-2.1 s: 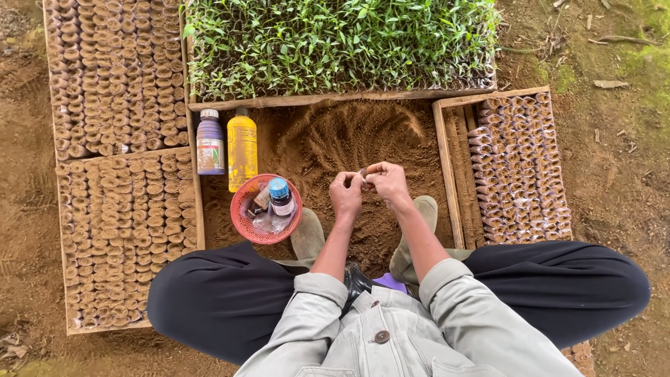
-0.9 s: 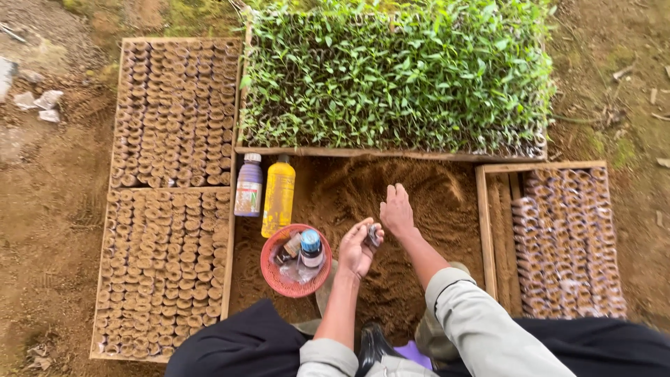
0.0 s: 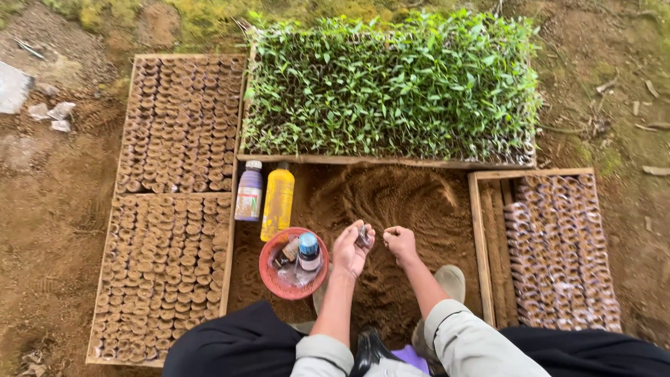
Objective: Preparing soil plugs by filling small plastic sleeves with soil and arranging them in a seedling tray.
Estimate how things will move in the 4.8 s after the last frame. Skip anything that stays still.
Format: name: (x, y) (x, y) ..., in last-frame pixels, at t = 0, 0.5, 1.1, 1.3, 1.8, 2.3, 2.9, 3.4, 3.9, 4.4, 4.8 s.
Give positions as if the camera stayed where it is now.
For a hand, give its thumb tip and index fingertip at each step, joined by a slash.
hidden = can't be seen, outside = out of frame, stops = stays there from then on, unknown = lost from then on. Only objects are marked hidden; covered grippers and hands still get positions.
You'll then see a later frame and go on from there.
small plastic soil sleeve: (362, 237) (366, 238) (366, 242) (366, 244) (368, 242) (368, 238) (359, 235) (354, 223) (357, 220) (359, 226) (363, 232)
right hand: (385, 235)/(384, 230) (395, 236)/(391, 234) (380, 242)/(375, 234) (379, 243)/(372, 235) (376, 239)/(369, 230) (367, 244)/(370, 243) (387, 234)/(391, 228) (342, 208)/(342, 187) (378, 241)/(369, 235) (402, 235)/(398, 235) (375, 230)/(372, 227)

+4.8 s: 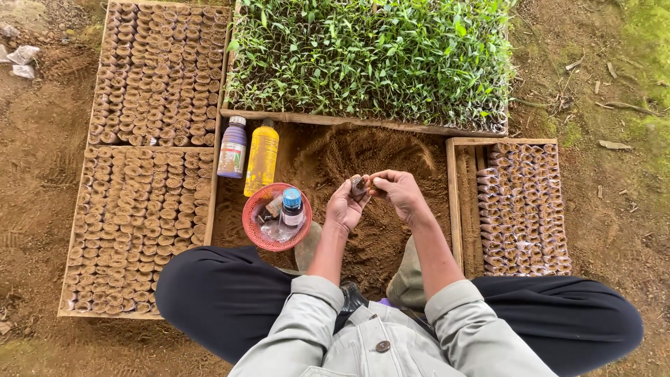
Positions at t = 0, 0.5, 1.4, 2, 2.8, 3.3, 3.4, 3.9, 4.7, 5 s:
small plastic soil sleeve: (358, 186) (360, 188) (361, 189) (362, 195) (364, 189) (357, 191) (358, 190) (361, 190) (370, 190) (373, 193)
left hand: (347, 179)/(356, 174) (350, 180)/(358, 176) (350, 182)/(360, 180) (355, 184)/(366, 186) (355, 178)/(364, 171) (343, 183)/(357, 183) (346, 183)/(357, 181) (349, 180)/(358, 178) (359, 181)/(367, 179) (365, 181)/(374, 179)
right hand: (374, 180)/(370, 177) (372, 183)/(365, 178) (369, 189)/(358, 183) (368, 189)/(368, 189) (361, 184)/(367, 175) (369, 227)/(376, 208) (372, 231)/(376, 213) (389, 207)/(388, 200) (382, 184)/(378, 177) (376, 186)/(376, 180)

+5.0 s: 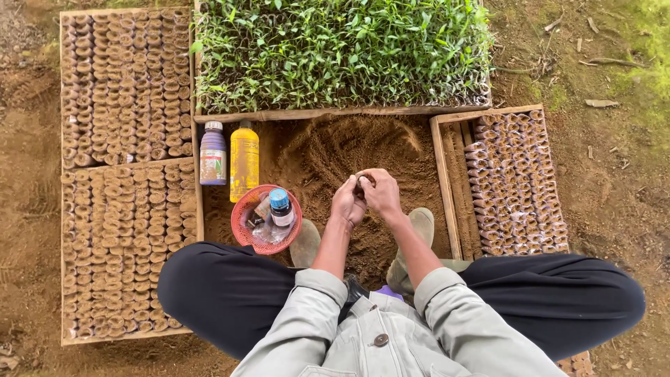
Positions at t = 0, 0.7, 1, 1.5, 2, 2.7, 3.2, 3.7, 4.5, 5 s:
small plastic soil sleeve: (360, 186) (410, 192) (465, 151) (477, 139) (464, 134) stops
small plastic soil sleeve: hidden hidden hidden hidden hidden hidden hidden (274, 189) (328, 183) (335, 176)
left hand: (350, 175)/(359, 172) (408, 177)/(409, 182) (444, 164)/(438, 164) (458, 159)/(451, 155) (398, 174)/(395, 174) (317, 199)/(319, 200) (260, 202)/(244, 192) (276, 187)/(275, 184) (324, 189)/(327, 192) (326, 171)/(327, 172)
right hand: (362, 180)/(361, 173) (418, 183)/(414, 177) (473, 150)/(472, 145) (476, 138)/(474, 136) (457, 139)/(458, 137) (325, 183)/(336, 189) (301, 195)/(301, 195) (318, 189)/(316, 188) (334, 181)/(336, 181) (336, 187)/(337, 183)

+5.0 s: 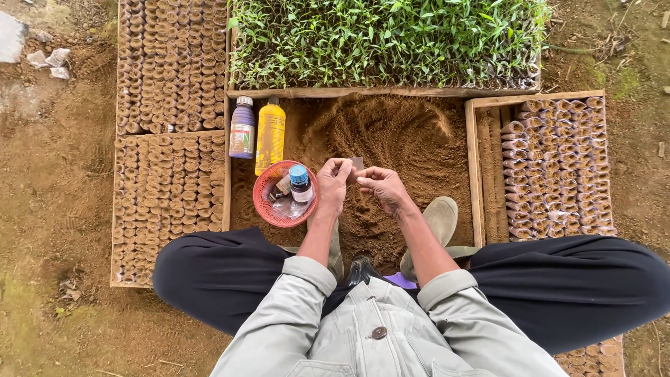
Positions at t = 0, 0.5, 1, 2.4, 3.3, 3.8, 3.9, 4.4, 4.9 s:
left hand: (347, 162)/(348, 163) (357, 165)/(357, 166) (373, 178)/(369, 177) (357, 178)/(353, 181) (347, 176)/(348, 178) (348, 177)/(351, 178) (349, 177)/(352, 179) (354, 176)/(355, 180) (356, 177)/(356, 180)
right hand: (356, 178)/(358, 174) (368, 172)/(366, 170) (366, 172)/(369, 171) (365, 177)/(369, 182) (373, 183)/(386, 171) (368, 203)/(368, 195) (375, 199)/(375, 199) (369, 168)/(364, 166) (362, 168)/(362, 166)

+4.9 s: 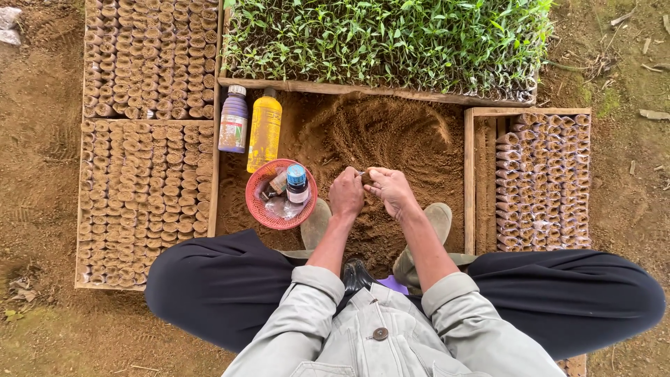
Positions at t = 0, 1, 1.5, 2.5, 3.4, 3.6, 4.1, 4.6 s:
left hand: (359, 178)/(359, 181) (361, 178)/(361, 177) (365, 177)/(365, 175) (362, 170)/(363, 165) (361, 165)/(362, 161) (360, 163)/(368, 167) (368, 168)/(371, 168) (358, 166)/(361, 166)
right hand: (371, 170)/(368, 168) (366, 187)/(361, 175) (378, 186)/(372, 179) (368, 186)/(368, 180) (373, 174)/(372, 168) (374, 174)/(374, 173) (371, 174)/(376, 175) (386, 170)/(383, 170)

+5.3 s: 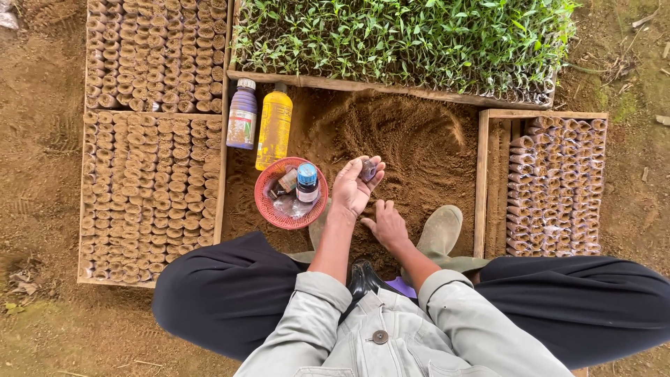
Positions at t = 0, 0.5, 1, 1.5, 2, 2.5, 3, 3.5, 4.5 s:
left hand: (356, 159)/(364, 156) (351, 156)/(364, 155) (356, 156)/(367, 158) (362, 158)/(373, 158) (359, 158)/(371, 158) (358, 158)/(372, 159) (358, 156)/(371, 158) (359, 157)/(372, 158) (365, 156)/(378, 159)
right hand: (363, 220)/(380, 208) (382, 192)/(383, 195) (379, 166)/(386, 177) (380, 165)/(389, 175) (382, 165)/(393, 178) (392, 169)/(392, 167) (386, 174)/(372, 170) (382, 173)/(368, 174) (373, 169)/(375, 168)

